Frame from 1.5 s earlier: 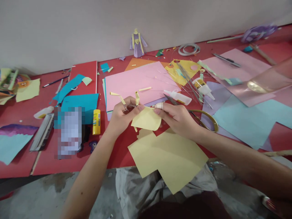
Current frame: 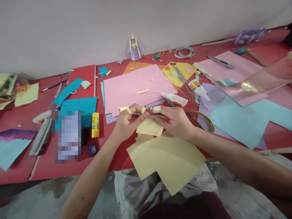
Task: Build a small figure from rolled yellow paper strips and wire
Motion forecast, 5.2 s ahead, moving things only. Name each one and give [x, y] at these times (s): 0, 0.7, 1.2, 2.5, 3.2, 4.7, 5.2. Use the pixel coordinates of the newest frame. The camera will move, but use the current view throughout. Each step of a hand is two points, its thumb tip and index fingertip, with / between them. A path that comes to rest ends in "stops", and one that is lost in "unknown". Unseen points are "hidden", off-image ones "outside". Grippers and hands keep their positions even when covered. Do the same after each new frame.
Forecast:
wire figure with rolled yellow paper limbs: [135, 113] [118, 105] stops
left hand: [150, 115]/[144, 118] [125, 100]/[119, 105] [147, 117]/[148, 115] [144, 118]/[146, 118] [147, 118]/[147, 119] [146, 117]/[147, 117] [148, 117]/[148, 116]

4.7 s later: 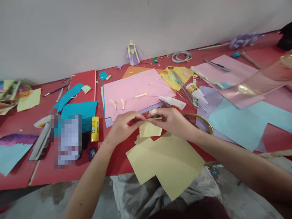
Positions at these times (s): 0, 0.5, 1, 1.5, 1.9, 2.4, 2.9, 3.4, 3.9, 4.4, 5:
right hand: [149, 120]/[148, 123] [149, 120]/[151, 124] [148, 120]/[147, 120] [148, 120]/[147, 120] [148, 120]/[147, 121] [148, 121]/[147, 122] [148, 125]/[152, 126] stops

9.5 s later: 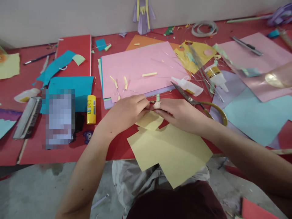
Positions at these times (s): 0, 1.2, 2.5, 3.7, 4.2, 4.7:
small yellow paper piece: [150, 120] [155, 117] [155, 112] [154, 114] stops
left hand: [146, 110]/[146, 110] [153, 106]/[152, 106] [153, 101]/[155, 101] [154, 103]/[156, 103] [154, 102]/[155, 101] [154, 101]/[155, 101]
right hand: [156, 111]/[155, 116] [159, 104]/[158, 104] [162, 103]/[158, 100] [160, 104]/[158, 104] stops

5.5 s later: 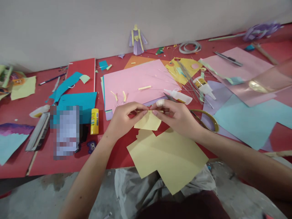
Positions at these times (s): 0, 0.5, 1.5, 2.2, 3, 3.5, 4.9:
small yellow paper piece: [148, 121] [149, 121] [151, 123] [151, 126] [150, 127] [148, 128] [146, 128]
left hand: [147, 111]/[149, 111] [147, 112]/[149, 112] [147, 115]/[150, 114] [147, 117]/[150, 117] [146, 118]/[147, 120] [148, 118]/[144, 121] [147, 118]/[143, 121]
right hand: [154, 112]/[151, 112] [153, 112]/[151, 112] [154, 114]/[150, 114] [153, 117]/[150, 118] [152, 119]/[149, 119] [151, 120]/[151, 121] [151, 122]/[152, 122]

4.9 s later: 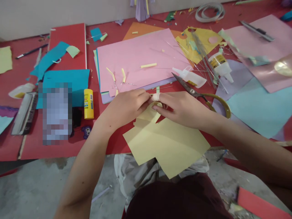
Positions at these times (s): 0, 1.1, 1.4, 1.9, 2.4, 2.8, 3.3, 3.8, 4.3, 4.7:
small yellow paper piece: [148, 114] [155, 109] [155, 110] [155, 110] [154, 109] [157, 108] [159, 109] [158, 108] [156, 109] [155, 109]
left hand: [151, 102]/[145, 105] [155, 95]/[155, 97] [156, 97]/[155, 98] [152, 97]/[154, 96] [154, 95]/[155, 95] [155, 93]/[156, 93] [151, 96]/[156, 96] [153, 96]/[153, 95] stops
right hand: [155, 107]/[156, 107] [160, 96]/[159, 95] [161, 96]/[160, 95] [160, 95]/[159, 94] [159, 96]/[159, 93] [161, 95]/[160, 91] [160, 94]/[158, 93] [160, 96]/[159, 94] [160, 97]/[157, 96] [159, 99]/[156, 98]

